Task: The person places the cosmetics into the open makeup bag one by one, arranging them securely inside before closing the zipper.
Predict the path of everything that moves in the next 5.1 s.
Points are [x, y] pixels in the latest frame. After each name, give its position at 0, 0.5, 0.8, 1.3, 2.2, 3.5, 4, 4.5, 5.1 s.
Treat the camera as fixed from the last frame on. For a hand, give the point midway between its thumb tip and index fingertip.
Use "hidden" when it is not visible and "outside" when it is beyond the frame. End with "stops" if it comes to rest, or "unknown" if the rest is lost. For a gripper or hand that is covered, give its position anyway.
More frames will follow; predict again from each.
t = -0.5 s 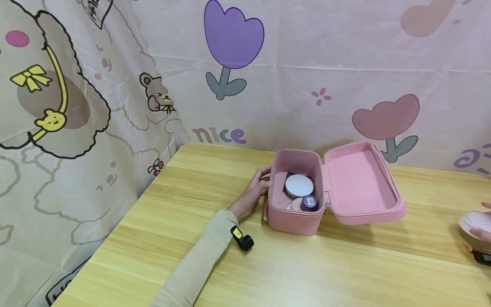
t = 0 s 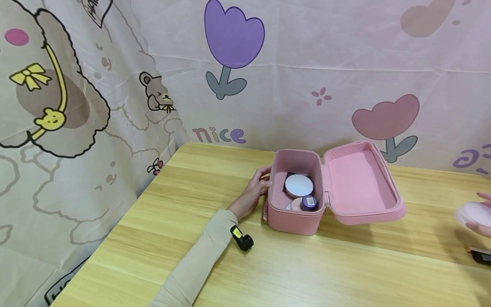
round pale pink powder case: hidden hidden [462, 215] [451, 214] [437, 220] [422, 236] [394, 239] [362, 250] [340, 262]

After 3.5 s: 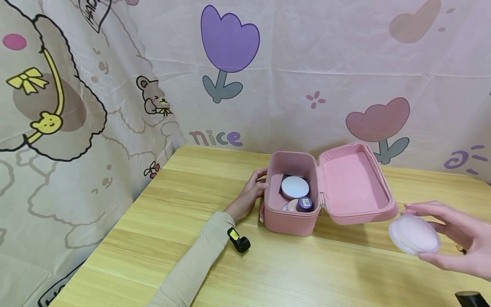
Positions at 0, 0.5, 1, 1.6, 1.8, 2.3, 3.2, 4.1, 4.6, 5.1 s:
round pale pink powder case: [414, 235] [387, 238] [356, 249] [335, 261] [336, 257] [332, 231] [308, 170] [303, 147] [300, 158] [299, 168]
right hand: [414, 235] [387, 240] [352, 251] [330, 266] [331, 262] [325, 236] [300, 172] [294, 144] [293, 157] [292, 166]

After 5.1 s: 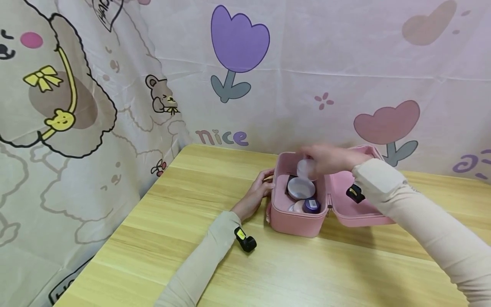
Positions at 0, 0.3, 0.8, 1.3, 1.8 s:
round pale pink powder case: [306, 169] [304, 183] stops
right hand: [300, 167] [297, 171] [293, 168] [302, 146] [333, 129]

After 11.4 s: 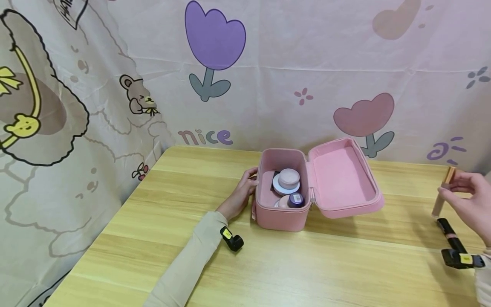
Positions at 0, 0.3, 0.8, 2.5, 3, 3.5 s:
slim beige cosmetic tube with gold cap: [443, 192] [449, 189] [449, 180] [402, 175] [347, 181] [314, 170]
right hand: [450, 185] [454, 181] [453, 171] [402, 174] [348, 178] [311, 168]

